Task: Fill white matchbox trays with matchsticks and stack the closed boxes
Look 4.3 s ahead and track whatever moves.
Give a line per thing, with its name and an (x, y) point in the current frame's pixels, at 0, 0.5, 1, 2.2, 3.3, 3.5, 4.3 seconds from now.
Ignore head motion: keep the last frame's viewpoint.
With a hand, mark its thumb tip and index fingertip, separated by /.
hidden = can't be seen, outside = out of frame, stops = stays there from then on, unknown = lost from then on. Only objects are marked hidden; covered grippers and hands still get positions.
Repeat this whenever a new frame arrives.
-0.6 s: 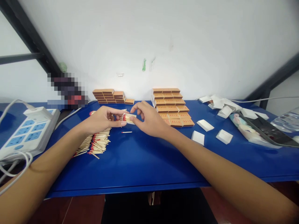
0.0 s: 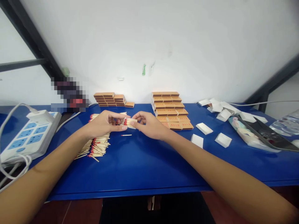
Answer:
white matchbox tray: (130, 123) (122, 113) (120, 110) (127, 116) (130, 122) (130, 121) (154, 116)
red-tipped matchstick: (127, 135) (126, 136) (118, 130) hidden hidden hidden hidden
left hand: (129, 129)/(131, 120) (122, 119)/(121, 110) (122, 117)/(119, 110) (126, 122)/(127, 114) (129, 129)/(131, 119) (128, 127)/(130, 118) (131, 104)/(131, 105)
right hand: (131, 123)/(132, 122) (128, 137)/(130, 137) (119, 129)/(123, 130) (132, 117)/(136, 120) (127, 123)/(131, 121) (127, 121)/(131, 120) (155, 112)/(154, 114)

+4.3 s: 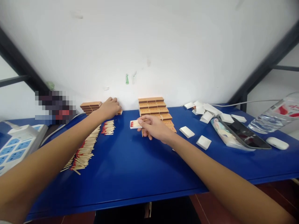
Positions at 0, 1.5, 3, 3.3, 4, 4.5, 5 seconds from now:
orange matchbox sleeve: (119, 112) (126, 125) (130, 122) (132, 124) (147, 124) (147, 120) (147, 121)
left hand: (118, 113)/(118, 113) (128, 131)/(127, 122) (133, 129)/(129, 118) (133, 130)/(130, 119) (141, 140)/(139, 132) (149, 135)/(140, 132) (154, 135)/(141, 128)
right hand: (137, 121)/(137, 122) (136, 120)/(135, 122) (134, 121)/(126, 119) (133, 128)/(131, 118) (150, 128)/(150, 122) (149, 127)/(151, 124) (172, 113)/(177, 117)

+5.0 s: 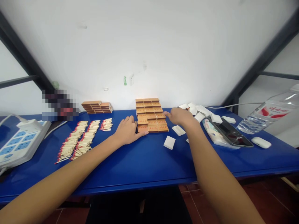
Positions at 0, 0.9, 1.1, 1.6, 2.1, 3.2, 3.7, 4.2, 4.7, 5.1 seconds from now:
white matchbox tray: (178, 130) (178, 130) (178, 130) (178, 130) (176, 127) (95, 116) (110, 134) (116, 145) stops
small bunch of red-tipped matchsticks: (107, 124) (107, 124) (107, 124) (107, 124) (107, 124) (104, 127) (121, 132) (117, 132) stops
left hand: (148, 132)/(137, 126) (151, 132)/(140, 121) (151, 133)/(140, 121) (150, 132)/(138, 122) (115, 127)/(114, 121) (98, 121)/(97, 117) (114, 140)/(115, 134) (117, 156)/(114, 145) (115, 153)/(113, 146) (115, 153)/(113, 146)
right hand: (165, 112)/(171, 117) (159, 115)/(164, 118) (160, 114)/(165, 118) (165, 114)/(171, 122) (178, 130)/(181, 129) (103, 131)/(106, 127) (124, 136)/(126, 130) (130, 142)/(133, 137) (134, 138)/(135, 141) (129, 139)/(131, 141)

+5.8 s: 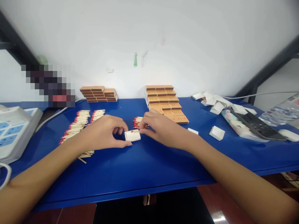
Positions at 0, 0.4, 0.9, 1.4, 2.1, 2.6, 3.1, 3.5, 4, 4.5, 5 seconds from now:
right hand: (141, 128)/(144, 131) (144, 125)/(145, 127) (146, 126)/(149, 129) (135, 136)/(136, 137) (139, 135)/(141, 137) (146, 129)/(149, 130) (145, 129)/(149, 131) (145, 129)/(148, 131) (147, 126)/(149, 128) (140, 131)/(143, 133) (135, 135)/(139, 138)

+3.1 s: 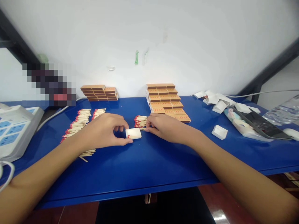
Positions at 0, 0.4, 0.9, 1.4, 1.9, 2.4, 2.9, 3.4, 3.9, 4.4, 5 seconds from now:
right hand: (147, 128)/(150, 130) (146, 128)/(149, 130) (148, 125)/(151, 128) (141, 130)/(144, 132) (136, 134)/(141, 137) (142, 134)/(144, 137) (148, 126)/(150, 127) (148, 126)/(151, 128) (142, 123)/(145, 125) (142, 131)/(143, 133) (141, 133)/(141, 135)

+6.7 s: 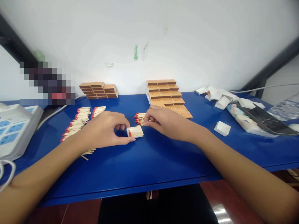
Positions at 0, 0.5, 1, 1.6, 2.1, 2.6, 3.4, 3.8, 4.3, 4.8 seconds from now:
right hand: (145, 123)/(148, 125) (145, 124)/(143, 126) (142, 125)/(144, 128) (139, 129)/(141, 130) (151, 122)/(151, 124) (145, 124)/(146, 127) (147, 131)/(149, 133) (141, 128)/(141, 126) (138, 123)/(138, 127) (144, 129)/(144, 132)

